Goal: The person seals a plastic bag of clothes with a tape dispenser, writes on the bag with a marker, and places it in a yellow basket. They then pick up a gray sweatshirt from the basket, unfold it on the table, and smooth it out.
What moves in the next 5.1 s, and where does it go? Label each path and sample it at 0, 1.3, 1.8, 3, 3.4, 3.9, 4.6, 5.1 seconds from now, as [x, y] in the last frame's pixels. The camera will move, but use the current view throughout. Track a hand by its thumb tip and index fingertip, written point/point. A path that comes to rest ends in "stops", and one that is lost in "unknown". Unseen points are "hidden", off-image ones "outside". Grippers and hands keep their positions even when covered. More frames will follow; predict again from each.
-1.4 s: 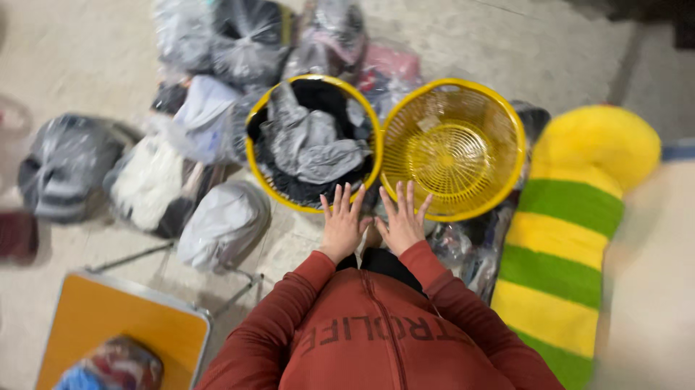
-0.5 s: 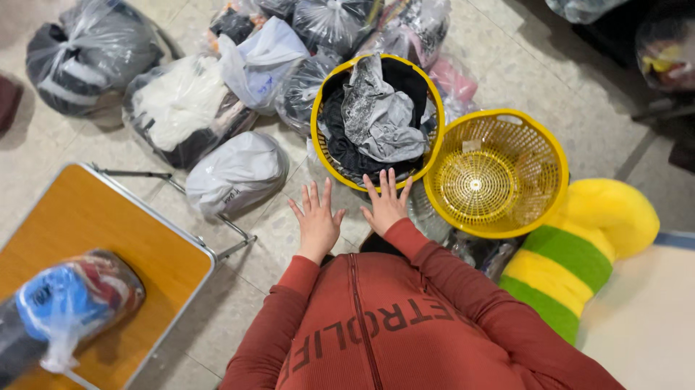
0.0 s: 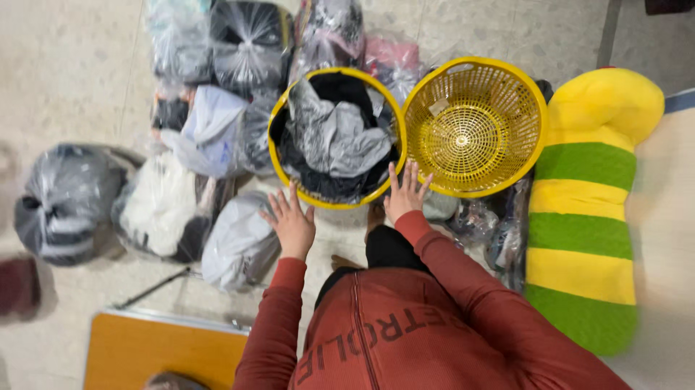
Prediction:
yellow basket of gray and black clothes: [337, 138] [342, 137] [339, 136] [334, 239] [346, 266] [355, 251] [351, 245] [351, 245]
left hand: [313, 206]/[290, 182] [291, 126]/[271, 96] [271, 120]/[266, 82] [264, 231]/[262, 192] [284, 247]/[287, 215] [301, 237]/[300, 208] [340, 261]/[324, 234] [389, 314]/[381, 283]
right hand: [385, 193]/[392, 156] [409, 128]/[413, 101] [411, 127]/[412, 98] [409, 228]/[409, 201] [413, 253]/[413, 227] [413, 245]/[413, 221] [399, 273]/[403, 242] [420, 308]/[426, 273]

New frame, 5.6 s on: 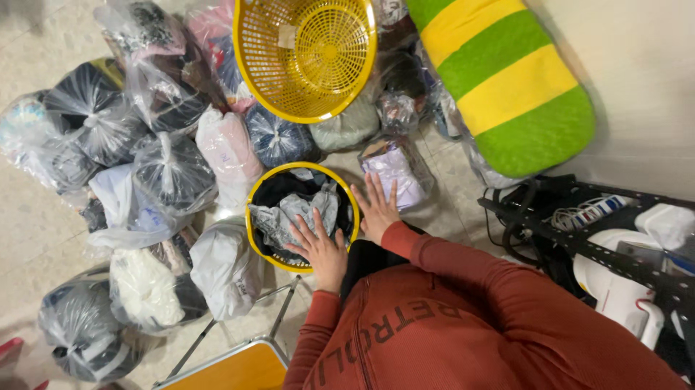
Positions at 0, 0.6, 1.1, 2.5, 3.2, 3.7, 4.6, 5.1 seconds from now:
left hand: [340, 231]/[313, 210] [337, 231]/[314, 208] [309, 217]/[270, 201] [343, 218]/[313, 199] [354, 249]/[320, 257] [325, 249]/[293, 262] [355, 290]/[358, 315] [404, 328]/[420, 351]
right hand: [363, 222]/[353, 184] [382, 236]/[382, 201] [390, 221]/[397, 182] [408, 196]/[411, 156] [381, 168]/[356, 136] [341, 179]/[311, 151] [327, 245]/[299, 262] [369, 302]/[356, 332]

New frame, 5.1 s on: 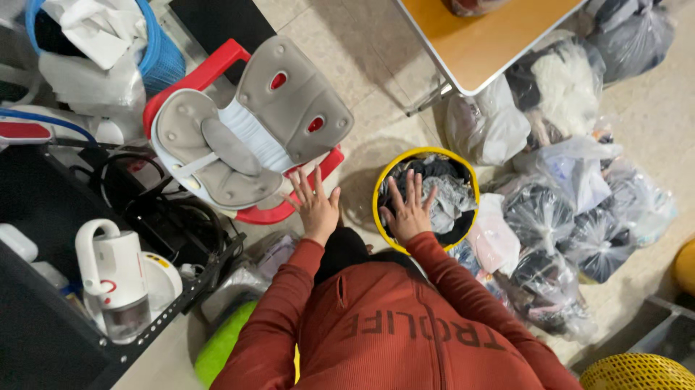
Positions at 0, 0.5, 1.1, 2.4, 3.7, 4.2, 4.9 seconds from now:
left hand: [339, 189]/[315, 166] [331, 180]/[310, 155] [325, 192]/[306, 167] [362, 190]/[351, 159] [367, 148]/[366, 112] [357, 158]/[356, 123] [370, 143]/[367, 108]
right hand: [382, 210]/[392, 179] [364, 199]/[370, 165] [355, 204]/[356, 172] [389, 203]/[407, 174] [404, 175]/[429, 152] [393, 184]/[417, 158] [402, 177]/[425, 149]

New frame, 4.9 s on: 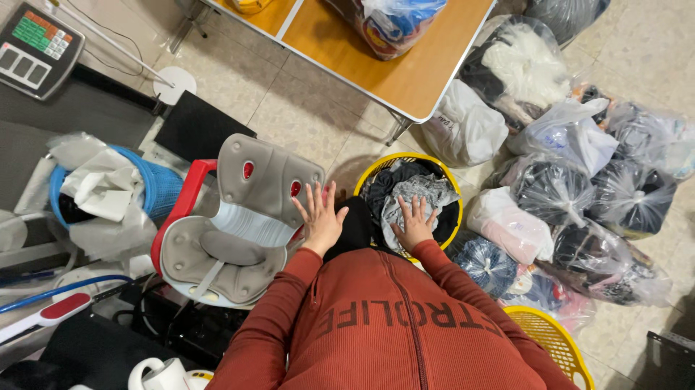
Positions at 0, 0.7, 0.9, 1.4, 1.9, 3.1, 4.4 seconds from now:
clear bag of blue and black clothes: [389, 22] [389, 22] [389, 22] [389, 22] [389, 22] [389, 22] [374, 12]
left hand: [346, 208]/[331, 181] [360, 149]/[349, 121] [358, 117]/[348, 89] [366, 61]/[358, 28] [351, 106]/[344, 74] outside outside
right hand: [389, 224]/[398, 192] [396, 186]/[410, 156] [394, 160]/[409, 131] [394, 96]/[417, 63] [378, 147]/[400, 118] [377, 45]/[389, 11] [382, 79]/[390, 72]

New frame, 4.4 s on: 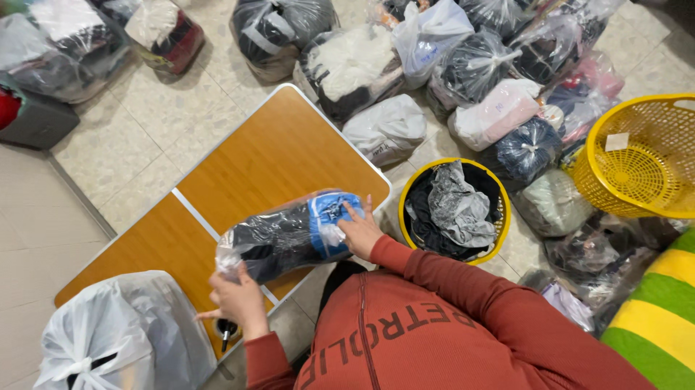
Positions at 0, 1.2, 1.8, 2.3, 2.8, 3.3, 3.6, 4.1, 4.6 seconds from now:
clear bag of blue and black clothes: [291, 236] [311, 229] [407, 199] [505, 146] [534, 128] stops
left hand: [244, 263]/[221, 269] [267, 227]/[271, 230] [411, 152]/[414, 159] [564, 53]/[568, 58] [541, 89]/[549, 65] [422, 206]/[419, 194] [431, 216]/[428, 197] [373, 244]/[365, 226] [310, 307]/[297, 292]
right hand: [347, 240]/[343, 231] [364, 235]/[353, 223] [490, 226]/[481, 219] [601, 150]/[592, 143] [556, 147]/[579, 137] [450, 212]/[464, 200] [456, 222]/[472, 208] [449, 244]/[463, 228] [426, 262]/[438, 244]

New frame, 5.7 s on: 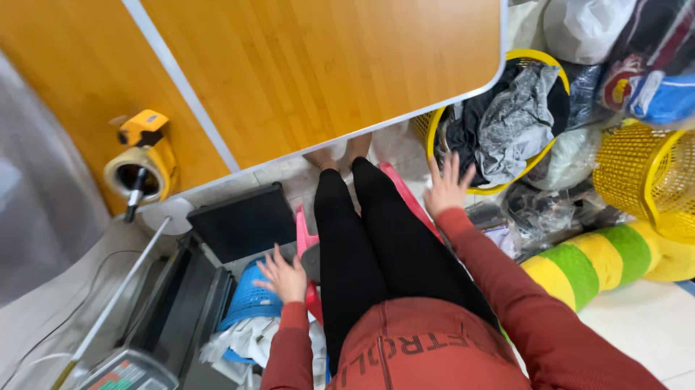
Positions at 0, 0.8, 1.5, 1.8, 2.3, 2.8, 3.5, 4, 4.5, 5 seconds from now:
left hand: [298, 254]/[273, 241] [312, 260]/[306, 267] [287, 151]/[275, 139] [328, 83]/[297, 50] [324, 71]/[290, 35] [322, 72]/[288, 35] [319, 71]/[287, 36] [309, 100]/[296, 71] [248, 136]/[247, 102] [192, 139]/[188, 115]
right hand: [427, 185]/[433, 151] [422, 238]/[437, 235] [351, 84]/[361, 47] [329, 64]/[345, 13] [320, 56]/outside [317, 61]/[333, 1] [316, 59]/outside [311, 66]/[324, 7] [313, 64]/[327, 8] [316, 60]/[329, 8]

